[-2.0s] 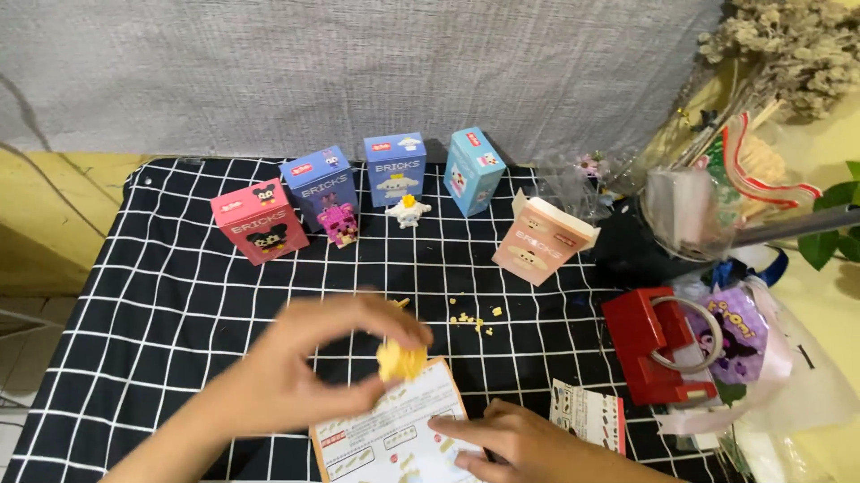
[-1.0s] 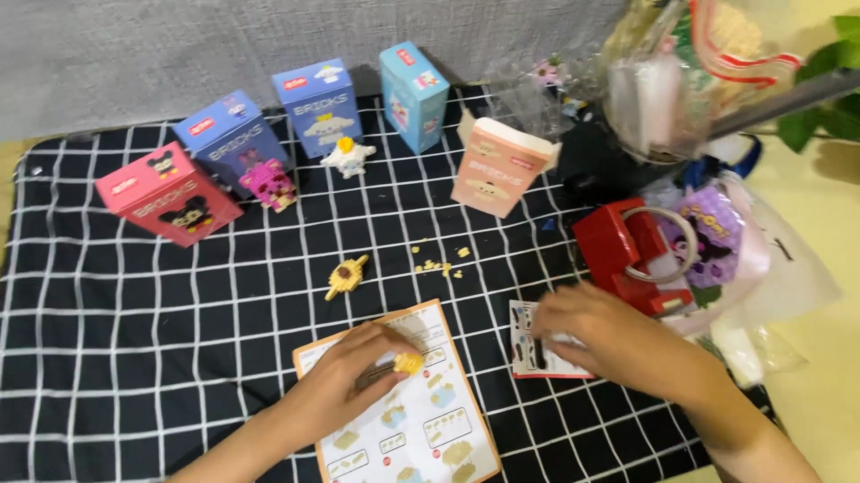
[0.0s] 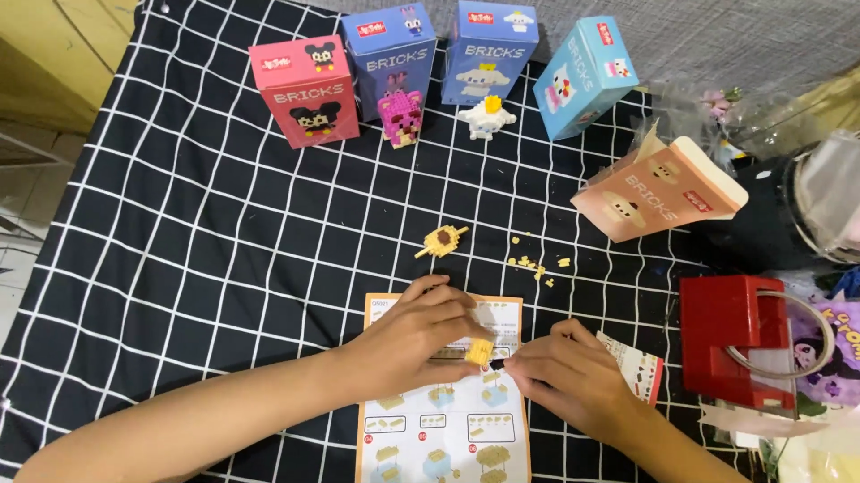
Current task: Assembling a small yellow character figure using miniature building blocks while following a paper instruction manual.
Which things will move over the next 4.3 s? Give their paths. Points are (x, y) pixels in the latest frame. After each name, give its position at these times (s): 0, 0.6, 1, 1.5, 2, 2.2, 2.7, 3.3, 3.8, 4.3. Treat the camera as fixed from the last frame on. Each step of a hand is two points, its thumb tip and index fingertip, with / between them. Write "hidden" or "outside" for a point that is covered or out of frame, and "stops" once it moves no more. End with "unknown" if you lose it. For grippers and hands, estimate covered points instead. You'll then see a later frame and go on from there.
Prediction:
yellow mini-block assembly: (478, 352) (476, 349) (474, 347) (474, 346) (473, 350) (472, 350) (473, 349) (474, 346) (462, 339) (471, 345)
small black brick separator tool: (499, 364) (487, 356) (487, 354) (484, 352) (483, 355) (481, 355) (483, 355) (492, 356) (506, 353) (497, 338)
left hand: (480, 377)/(492, 338) (476, 370)/(482, 338) (475, 370)/(481, 338) (477, 368)/(479, 337) (474, 370)/(481, 342) (472, 368)/(479, 341) (473, 369)/(480, 338) (477, 371)/(481, 336) (460, 349)/(471, 334) (474, 370)/(485, 337)
right hand: (509, 371)/(509, 369) (495, 367)/(496, 367) (493, 371)/(494, 362) (493, 363)/(488, 358) (501, 386)/(487, 357) (503, 391)/(485, 354) (500, 392)/(489, 358) (497, 370)/(495, 348) (509, 372)/(485, 354) (502, 348)/(508, 341)

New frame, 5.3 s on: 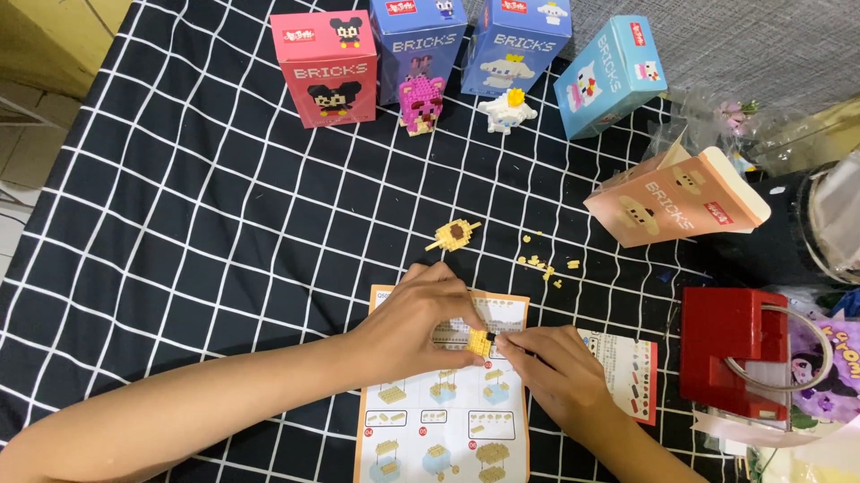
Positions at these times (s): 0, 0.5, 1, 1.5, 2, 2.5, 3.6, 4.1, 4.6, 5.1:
yellow mini-block assembly: (478, 343) (479, 345) (480, 345) (483, 351) (487, 359) (488, 361) (490, 364) (495, 365) (498, 353) (496, 347)
small black brick separator tool: (493, 337) (495, 341) (496, 342) (501, 349) (504, 355) (505, 357) (502, 360) (506, 360) (526, 355) (521, 361)
left hand: (484, 369)/(484, 337) (484, 371)/(486, 337) (483, 372)/(488, 339) (485, 369)/(501, 345) (487, 380)/(508, 346) (487, 382)/(509, 351) (498, 388)/(508, 358) (503, 389)/(511, 358) (497, 379)/(519, 330) (484, 360)/(512, 337)
right hand: (505, 354)/(501, 343) (503, 356)/(500, 343) (503, 355)/(501, 338) (497, 364)/(502, 344) (503, 366)/(507, 349) (505, 367)/(505, 350) (506, 379)/(499, 356) (506, 378)/(504, 359) (526, 368)/(521, 344) (521, 372)/(520, 352)

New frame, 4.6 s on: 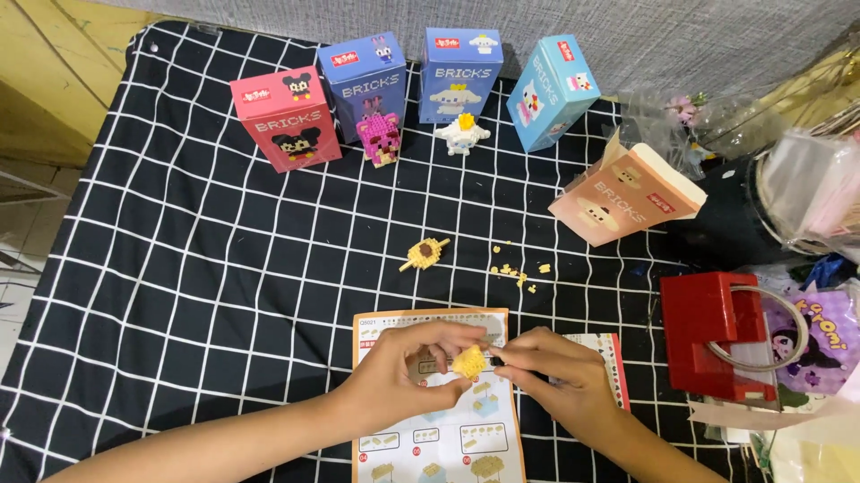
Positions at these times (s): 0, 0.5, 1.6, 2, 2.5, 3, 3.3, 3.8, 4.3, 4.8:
yellow mini-block assembly: (468, 361) (467, 356) (467, 362) (469, 369) (468, 365) (462, 363) (465, 361) (465, 366) (470, 372) (459, 345)
small black brick separator tool: (497, 361) (492, 367) (484, 372) (498, 363) (487, 374) (479, 374) (480, 373) (481, 379) (486, 384) hidden
left hand: (469, 387)/(485, 337) (457, 370)/(481, 344) (456, 373)/(483, 348) (462, 382)/(483, 359) (460, 381)/(481, 354) (463, 379)/(479, 356) (470, 380)/(481, 351) (465, 381)/(481, 360) (472, 389)/(487, 362) (462, 360)/(474, 335)
right hand: (498, 374)/(491, 351) (493, 378)/(489, 358) (495, 375)/(487, 370) (503, 379)/(502, 365) (495, 383)/(490, 372) (489, 376)/(484, 373) (486, 372)/(486, 369) (502, 394)/(487, 371) (496, 383)/(490, 375) (494, 371)/(489, 365)

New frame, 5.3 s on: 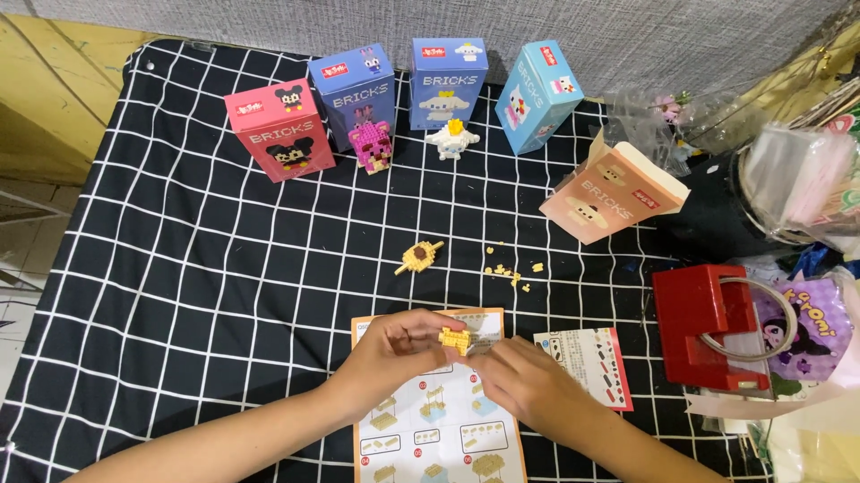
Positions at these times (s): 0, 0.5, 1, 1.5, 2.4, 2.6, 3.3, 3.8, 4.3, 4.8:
yellow mini-block assembly: (454, 339) (454, 341) (455, 355) (456, 358) (459, 361) (458, 360) (462, 366) (466, 369) (463, 364) (468, 374)
small black brick separator tool: hidden hidden (487, 364) (475, 368) (473, 371) (472, 372) (474, 379) (478, 383) (480, 373) (481, 383)
left hand: (455, 355)/(467, 330) (457, 357)/(469, 332) (450, 364)/(478, 333) (449, 370)/(467, 348) (454, 373)/(470, 353) (455, 372)/(471, 351) (457, 377)/(480, 356) (459, 377)/(480, 356) (463, 381)/(473, 343) (467, 394)/(479, 363)
right hand: (483, 378)/(466, 364) (487, 374)/(459, 358) (499, 376)/(490, 365) (487, 378)/(478, 363) (484, 376)/(476, 370) (484, 378)/(476, 372) (485, 387)/(476, 381) (489, 385)/(484, 381) (493, 381)/(487, 369) (490, 388)/(485, 375)

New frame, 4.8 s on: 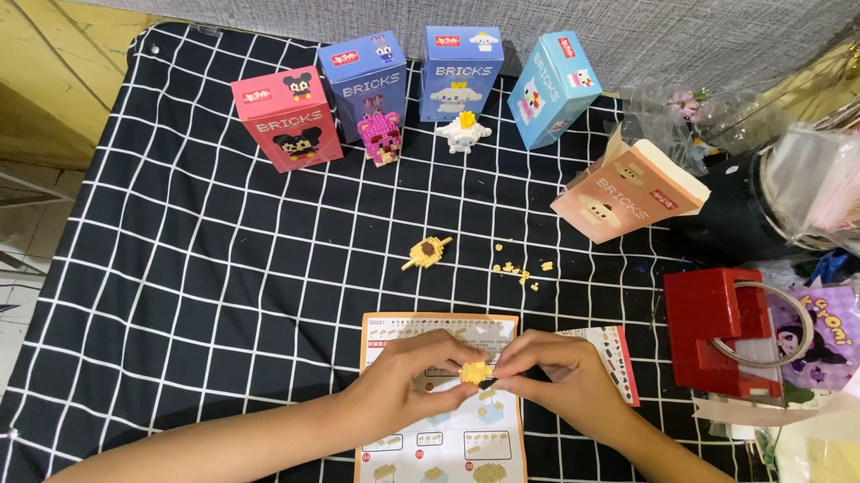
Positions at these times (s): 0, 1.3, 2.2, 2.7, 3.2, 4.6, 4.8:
yellow mini-block assembly: (476, 373) (475, 366) (468, 355) (464, 342) (465, 340) (475, 355) (475, 354)
small black brick separator tool: (488, 382) (488, 376) (514, 361) (514, 389) (489, 377) hidden hidden
left hand: (474, 393)/(486, 362) (471, 383)/(487, 350) (472, 373)/(472, 347) (459, 346)/(456, 337) (459, 344)/(458, 334) (467, 356)/(475, 348) (468, 355)/(476, 347)
right hand: (497, 388)/(492, 374) (498, 380)/(494, 369) (512, 368)/(487, 351) (491, 392)/(474, 371) (496, 384)/(477, 359) (494, 370)/(490, 352) (492, 365)/(487, 352)

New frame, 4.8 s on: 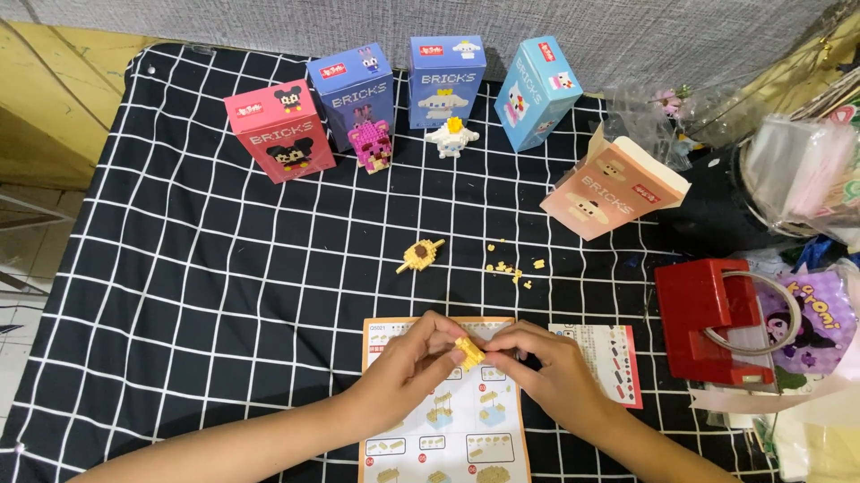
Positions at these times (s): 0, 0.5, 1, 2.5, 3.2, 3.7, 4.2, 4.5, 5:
yellow mini-block assembly: (469, 352) (466, 349) (464, 339) (467, 352) (469, 360) (452, 343) (450, 354) (448, 353) (441, 336)
small black brick separator tool: hidden (508, 364) (482, 354) (482, 363) (485, 373) (510, 360) hidden hidden hidden
left hand: (462, 353)/(470, 345) (459, 353)/(465, 346) (452, 339)/(460, 335) (465, 365)/(472, 349) (467, 367)/(473, 355) (451, 360)/(457, 340) (459, 374)/(459, 333) (453, 364)/(469, 348) (425, 288)/(417, 258)
right hand: (487, 363)/(482, 350) (475, 368)/(480, 353) (479, 366)/(485, 352) (482, 369)/(489, 359) (484, 376)/(491, 370) (494, 360)/(487, 348) (498, 364)/(480, 351) (498, 369)/(478, 350) (501, 377)/(478, 349)

